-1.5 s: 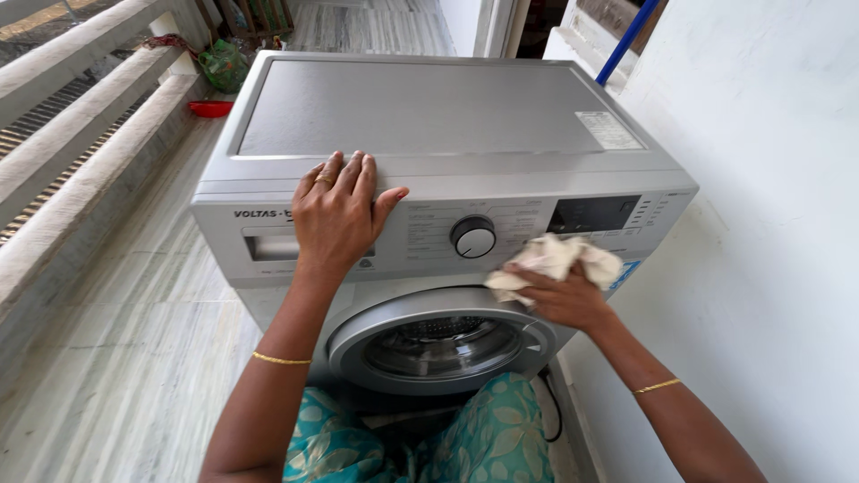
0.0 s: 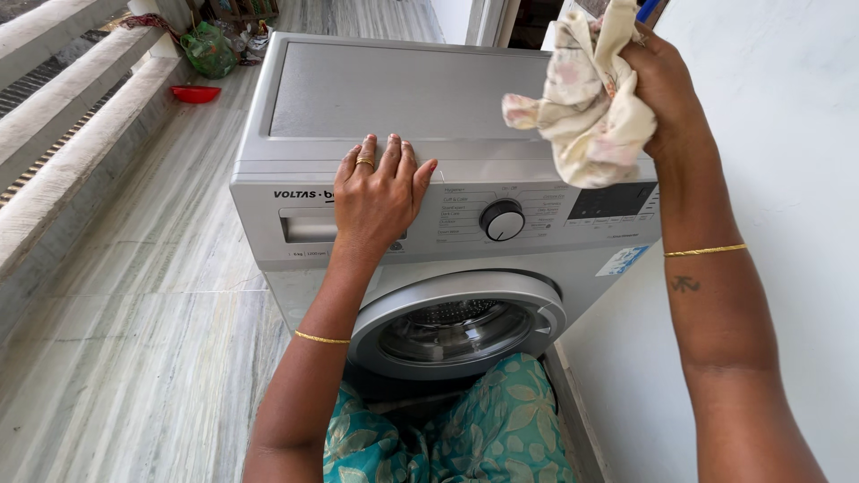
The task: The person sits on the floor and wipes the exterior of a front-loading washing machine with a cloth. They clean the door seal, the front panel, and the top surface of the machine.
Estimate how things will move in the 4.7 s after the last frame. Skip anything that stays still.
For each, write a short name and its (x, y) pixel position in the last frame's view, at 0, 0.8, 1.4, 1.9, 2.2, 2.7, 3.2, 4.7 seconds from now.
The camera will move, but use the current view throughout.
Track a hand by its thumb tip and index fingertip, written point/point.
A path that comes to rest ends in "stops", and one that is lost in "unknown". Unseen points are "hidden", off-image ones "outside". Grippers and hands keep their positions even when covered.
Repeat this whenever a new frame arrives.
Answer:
cream cleaning cloth: (588, 97) (414, 165) (617, 139) (425, 146) (660, 166) (510, 148) (517, 155) (282, 111)
left hand: (429, 163)/(404, 150) (367, 126)/(343, 97) (365, 135)/(353, 117) (343, 140)/(334, 115) (345, 142)/(337, 118) (521, 109)/(490, 56) (548, 172)/(549, 139) (337, 108)/(332, 95)
right hand: (608, 54)/(583, 46) (391, 168)/(378, 143) (590, 124)/(581, 113) (400, 142)/(397, 121) (627, 144)/(615, 138) (599, 69)/(593, 52) (611, 118)/(613, 113) (616, 126)/(613, 116)

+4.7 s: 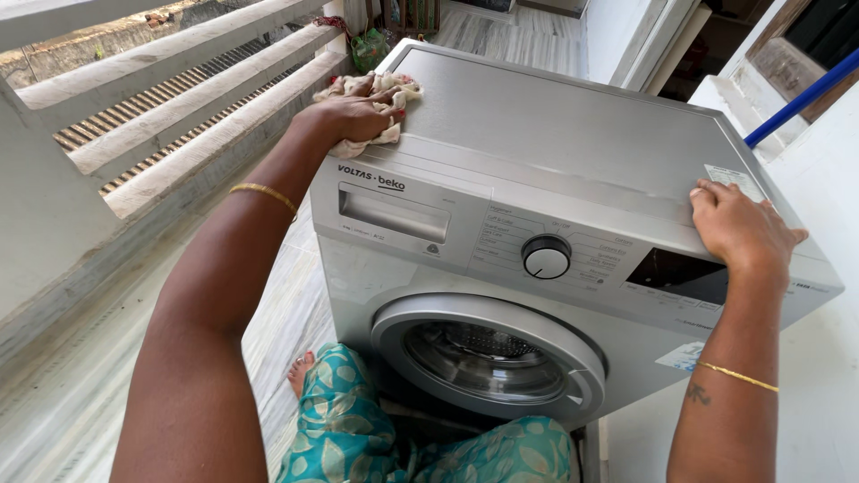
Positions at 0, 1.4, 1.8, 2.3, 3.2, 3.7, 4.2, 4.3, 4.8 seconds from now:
cream cleaning cloth: (368, 110) (552, 171) (552, 171) (484, 179) (566, 164) (526, 197) (756, 224) (691, 195) (490, 190)
left hand: (410, 115)/(415, 104) (586, 118)/(590, 80) (400, 124)/(400, 102) (391, 132)/(399, 113) (388, 132)/(397, 112) (384, 132)/(395, 113) (389, 134)/(403, 113) (392, 133)/(404, 113) (380, 133)/(394, 114)
right hand: (700, 193)/(705, 183) (705, 194)/(715, 178) (628, 137)/(644, 116) (445, 161)/(455, 147) (515, 143)/(532, 130) (484, 182)/(498, 165) (692, 191)/(712, 182) (624, 164)/(645, 153) (447, 176)/(459, 157)

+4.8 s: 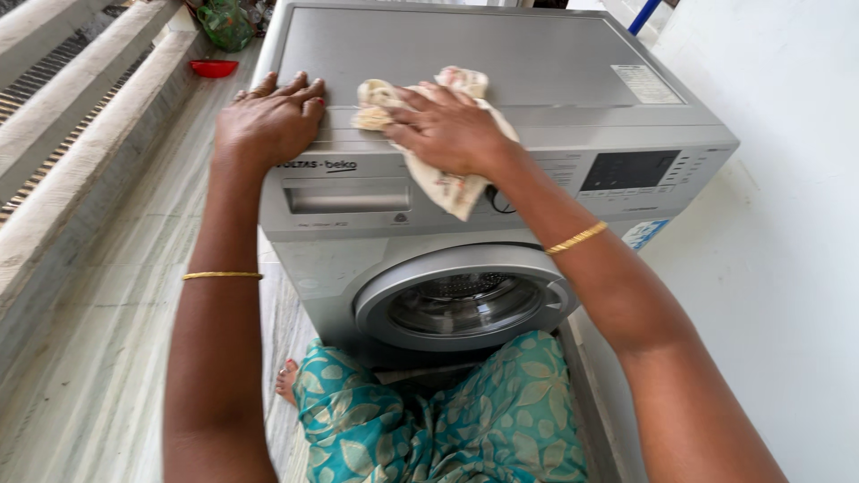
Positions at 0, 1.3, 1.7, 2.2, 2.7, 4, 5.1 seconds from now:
cream cleaning cloth: (436, 134) (509, 85) (450, 110) (389, 54) (401, 114) (439, 81) (569, 122)
left hand: (313, 99)/(318, 76) (574, 94)/(557, 66) (477, 115)/(480, 92) (415, 63)/(416, 41) (430, 107)/(426, 79) (469, 89)/(461, 78) (605, 113)/(596, 88)
right hand: (399, 129)/(400, 107) (622, 68)/(636, 56) (623, 66)/(625, 62) (622, 73)/(632, 63) (628, 73)/(632, 65) (621, 78)/(628, 80) (637, 68)/(650, 55)

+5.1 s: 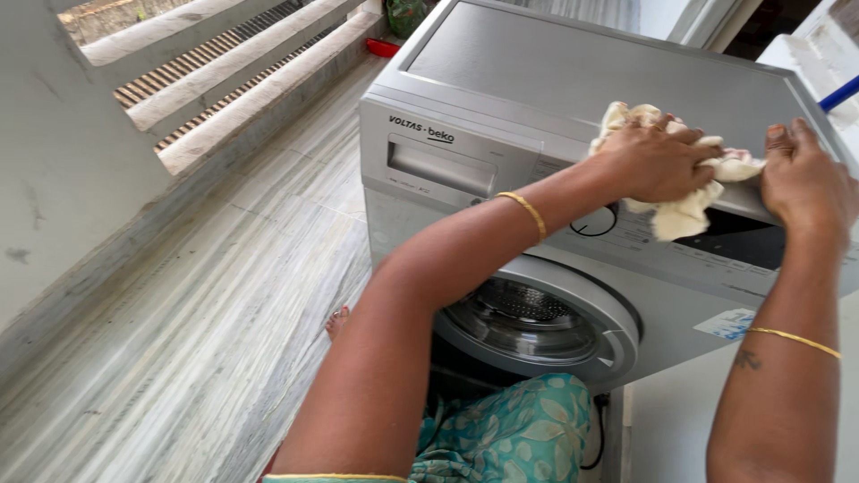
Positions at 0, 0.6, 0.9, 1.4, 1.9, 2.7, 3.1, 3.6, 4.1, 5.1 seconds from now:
cream cleaning cloth: (667, 166) (417, 60) (575, 94) (622, 112) (571, 119) (559, 99) (697, 173) (740, 195) (669, 252) (518, 190)
left hand: (710, 166)/(713, 140) (459, 64)/(463, 39) (619, 102)/(619, 69) (509, 59)/(501, 41) (488, 71)/(489, 52) (472, 81)/(477, 65) (464, 81)/(470, 62) (470, 78)/(471, 59) (465, 75)/(469, 66) (460, 74)/(464, 65)
right hand: (774, 131)/(801, 122) (748, 134)/(779, 122) (752, 130)/(777, 123) (708, 69)/(724, 56) (527, 107)/(540, 91) (507, 84)/(526, 70) (652, 150)/(668, 135) (695, 187)/(710, 163) (606, 262)/(612, 241) (467, 219)/(453, 193)

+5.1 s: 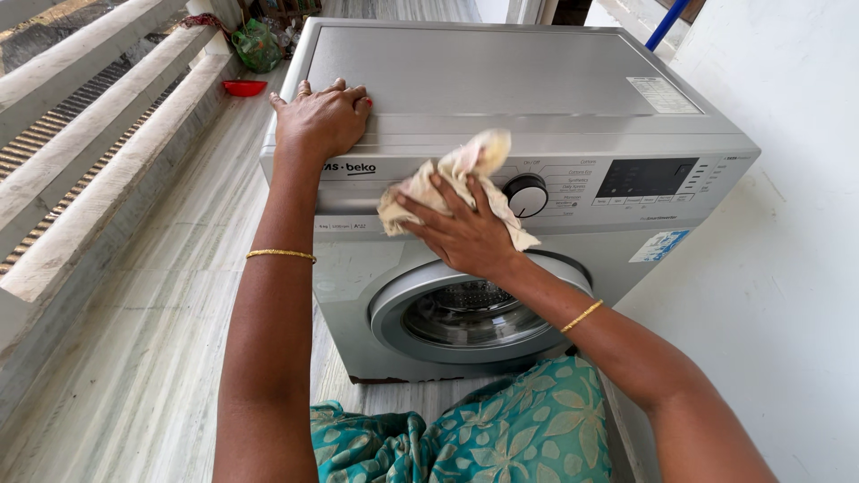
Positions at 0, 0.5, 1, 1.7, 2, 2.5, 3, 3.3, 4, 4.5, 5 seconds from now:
cream cleaning cloth: (454, 195) (378, 224) (420, 224) (375, 229) (415, 233) (498, 216) (418, 150) (439, 140) (650, 138) (715, 140) (537, 111)
left hand: (361, 99)/(360, 89) (363, 99)/(365, 86) (366, 102)/(366, 94) (370, 103)/(370, 96) (374, 101)/(371, 94) (371, 100)/(371, 98) (376, 117)/(370, 96) (371, 109)/(370, 99) (370, 107)/(364, 102) (370, 110)/(366, 100) (364, 102)/(363, 97)
right hand: (416, 238)/(395, 218) (343, 240)/(325, 230) (393, 246)/(392, 205) (341, 256)/(316, 235) (394, 269)/(367, 246) (461, 237)/(479, 198) (382, 153)/(392, 125) (402, 133)/(416, 115) (644, 124)/(638, 131) (710, 127)/(700, 114) (496, 109)/(495, 89)

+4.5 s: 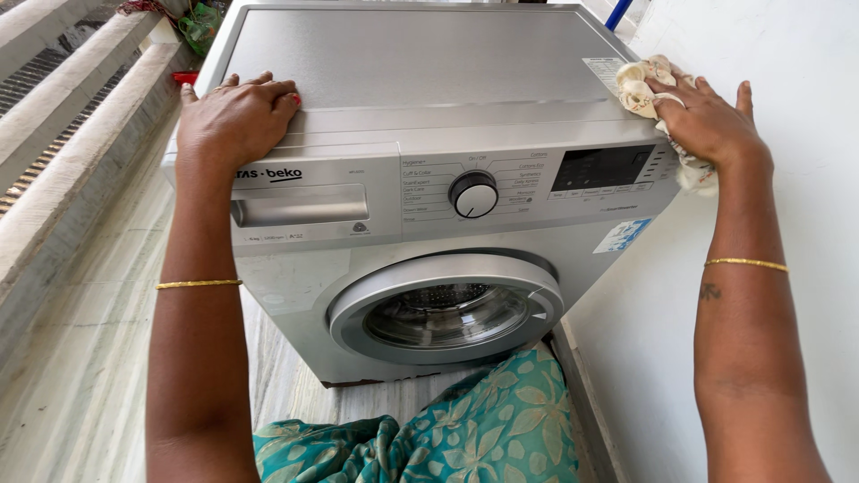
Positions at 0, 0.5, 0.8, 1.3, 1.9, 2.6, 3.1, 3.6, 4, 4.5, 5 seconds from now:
cream cleaning cloth: (667, 114) (476, 89) (353, 91) (506, 105) (637, 91) (403, 109) (447, 105) (311, 69) (309, 111) (388, 101) (507, 115)
left hand: (290, 95)/(289, 84) (280, 86)/(283, 80) (274, 96)/(271, 90) (282, 85)/(259, 98) (280, 85)/(259, 113) (399, 48)/(348, 14) (477, 98)/(463, 96) (328, 38)/(305, 51) (355, 60)/(334, 24) (434, 84)/(428, 56) (545, 95)/(538, 66)
right hand: (662, 100)/(653, 86) (434, 88)/(435, 66) (311, 99)/(306, 73) (482, 107)/(486, 79) (589, 78)/(599, 57) (559, 56)/(576, 41) (554, 64)/(567, 57) (554, 73)/(571, 68) (553, 74)/(570, 68) (557, 64)/(565, 58) (561, 54)/(582, 39)

